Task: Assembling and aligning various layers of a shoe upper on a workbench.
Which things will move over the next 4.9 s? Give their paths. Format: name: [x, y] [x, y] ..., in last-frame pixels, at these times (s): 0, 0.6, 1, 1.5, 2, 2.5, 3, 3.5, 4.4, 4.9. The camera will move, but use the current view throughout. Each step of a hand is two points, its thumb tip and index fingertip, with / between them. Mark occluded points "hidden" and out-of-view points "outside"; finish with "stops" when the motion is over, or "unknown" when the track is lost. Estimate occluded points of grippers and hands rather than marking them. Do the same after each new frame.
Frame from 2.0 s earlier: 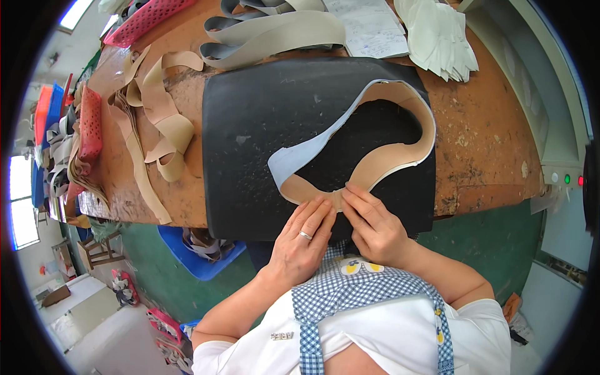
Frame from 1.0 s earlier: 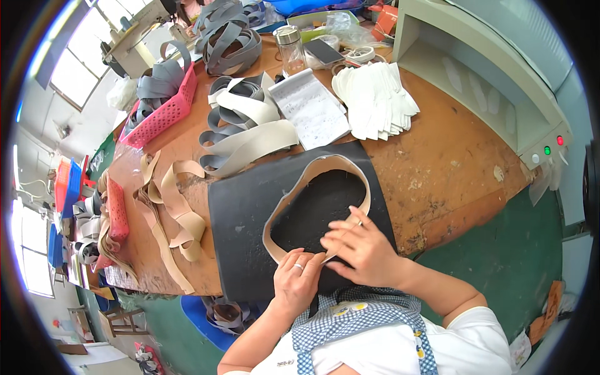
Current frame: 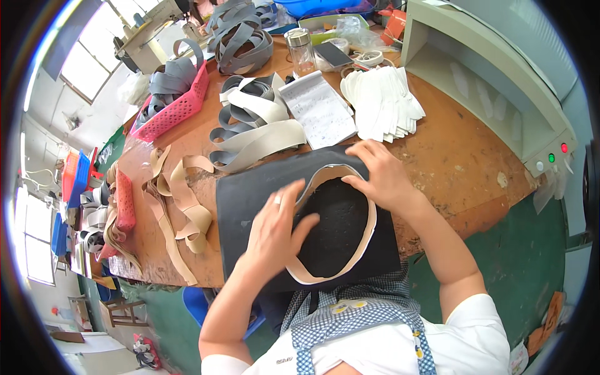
light blue and tan shoe upper loop: [333, 223] [330, 258] [327, 259] [322, 256] [332, 252] [336, 239] [334, 243] stops
left hand: [311, 217]/[303, 185] [311, 211]/[312, 206] [307, 211]/[303, 212] [289, 208]/[288, 210] [314, 221]/[312, 223] [311, 230]/[321, 233] [314, 223]/[311, 229] [312, 223]/[312, 236] [320, 222]/[314, 226] [323, 222]/[321, 225]
right hand: [348, 172]/[352, 156] [332, 205]/[333, 204] [326, 209]/[329, 210] [331, 196]/[326, 193] [324, 213]/[318, 205] [343, 181]/[341, 188] [339, 189]/[336, 191] [338, 186]/[333, 191] [332, 201]/[331, 196] [337, 197]/[336, 195]

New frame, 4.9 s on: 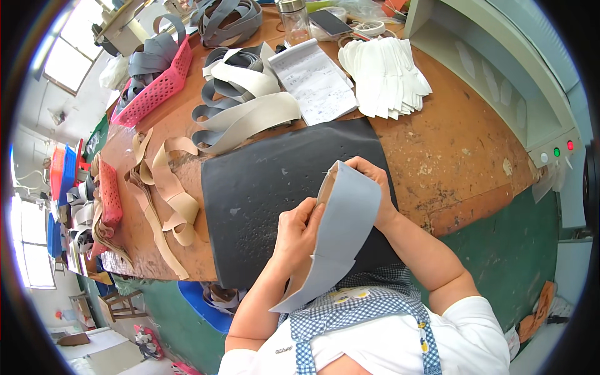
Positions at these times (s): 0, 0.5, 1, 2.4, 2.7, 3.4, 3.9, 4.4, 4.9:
light blue and tan shoe upper loop: [333, 234] [323, 244] [321, 245] [309, 236] [310, 232] [322, 237] [328, 226] [340, 218] [329, 227]
left hand: [323, 207]/[320, 210] [317, 200]/[312, 202] [308, 199]/[307, 196] [279, 193]/[278, 196] [286, 188]/[279, 191] [297, 187]/[291, 192] [300, 186]/[299, 188] [300, 194]/[298, 189] [283, 189]/[283, 190]
right hand: [339, 179]/[337, 177] [320, 203]/[320, 194] [320, 204]/[317, 191] unknown

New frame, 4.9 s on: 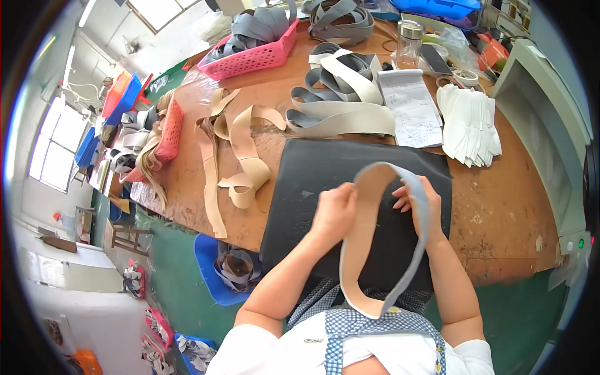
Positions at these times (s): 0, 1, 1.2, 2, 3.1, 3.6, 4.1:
light blue and tan shoe upper loop: [382, 238] [320, 204] [320, 204] [320, 204] [333, 206] [332, 221] [316, 224]
left hand: [356, 190]/[353, 191] [265, 205]/[265, 200] [267, 204]/[264, 200] [267, 203]/[264, 199] [296, 169]/[288, 156] [270, 188]/[273, 176] [253, 206]/[252, 202]
right hand: [406, 183]/[400, 183] [396, 185]/[390, 191] [395, 184]/[391, 189] [395, 179]/[390, 185] [401, 182]/[396, 188] [399, 194]/[386, 200] [405, 205]/[397, 209]

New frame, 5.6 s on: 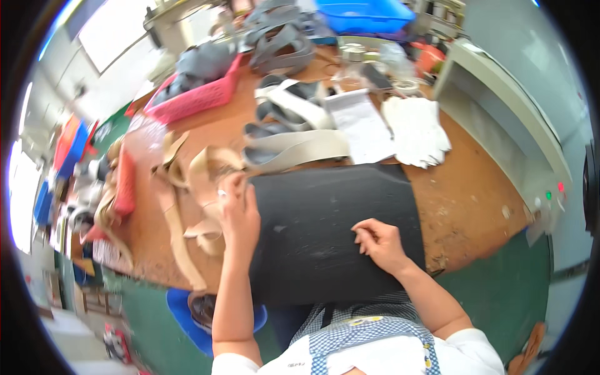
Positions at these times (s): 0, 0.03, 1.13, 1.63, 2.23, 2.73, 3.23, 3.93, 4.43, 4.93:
stack of white fabric pieces: [415, 130] [415, 130] [421, 130] [427, 128] [434, 170] [430, 181] [433, 167] [440, 167] stops
white notched fabric piece: hidden hidden hidden hidden [434, 195] [436, 154] [522, 54] [366, 219] [375, 231] [372, 233]
left hand: [248, 187]/[242, 176] [264, 189]/[260, 177] [284, 317]/[273, 315] [329, 314]/[325, 306] [437, 199]/[423, 194] [420, 187]/[417, 184] [424, 174]/[417, 171] [377, 238]/[375, 232] [385, 220]/[382, 221] [397, 227]/[396, 231]
right hand: [362, 230]/[356, 230] [359, 231]/[353, 230] [389, 167]/[397, 151] [405, 151]/[408, 153] [452, 191]/[451, 202] [463, 139]/[466, 153] [544, 56]/[538, 49] [408, 238]/[414, 225] [412, 220]/[415, 202] [399, 223]/[389, 228]

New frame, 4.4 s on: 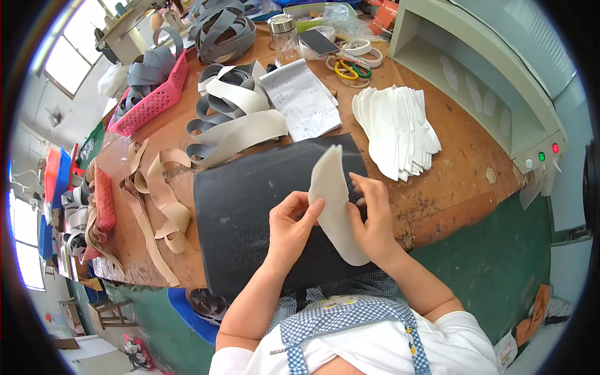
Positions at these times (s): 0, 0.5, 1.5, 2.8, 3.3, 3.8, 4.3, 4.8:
white notched fabric piece: [336, 206] [337, 208] [331, 186] [320, 215] [331, 238] [310, 205] [346, 208] [346, 208]
thin white fabric piece: hidden hidden hidden hidden [333, 193] [433, 106] [435, 60] [429, 64]
white paper notepad: [300, 100] [300, 100] [300, 100] [300, 100] [300, 100] [300, 100] [301, 110] [323, 70]
left hand: [322, 201]/[321, 201] [340, 207]/[340, 210] [307, 177]/[316, 174] [326, 210]/[322, 210] [313, 212]/[312, 212] [286, 167]/[289, 161] [268, 90]/[265, 74] [292, 46]/[285, 37]
right hand: [356, 197]/[356, 176] [341, 202]/[333, 207] [447, 142]/[453, 129] [328, 211]/[322, 208] [346, 187]/[342, 187] [442, 106]/[440, 100] [441, 53]/[438, 55] [350, 69]/[341, 57]

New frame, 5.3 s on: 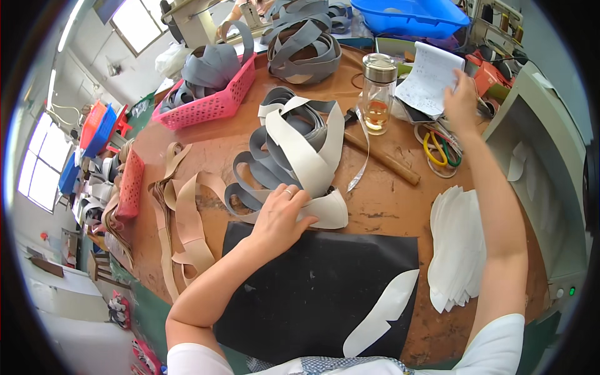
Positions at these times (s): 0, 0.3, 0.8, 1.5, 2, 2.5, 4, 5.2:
white curved fabric piece: [511, 282] [511, 282] [511, 282] [511, 282] [511, 282] [511, 282] [473, 321] [378, 312]
beige and grey shoe upper loop: [305, 209] [297, 212] [259, 186] [249, 183] [251, 167] [166, 144] [271, 269] [271, 269]
bunch of grey and cream shoe upper loops: [295, 145] [295, 145] [295, 145] [295, 145] [295, 145] [301, 136] [306, 160] [306, 160]
left hand: [313, 218]/[306, 202] [291, 222]/[291, 209] [275, 221]/[266, 212] [256, 199]/[246, 195] [240, 144]/[237, 146] [108, 121]/[117, 120] [382, 366]/[397, 358] [364, 326]/[364, 312]
right hand: [452, 84]/[456, 70] [316, 205]/[323, 192] [280, 188]/[294, 197] [275, 196]/[268, 181] [274, 162]/[265, 159] [362, 127]/[352, 120] [484, 311]/[479, 311] [385, 340]/[387, 317]

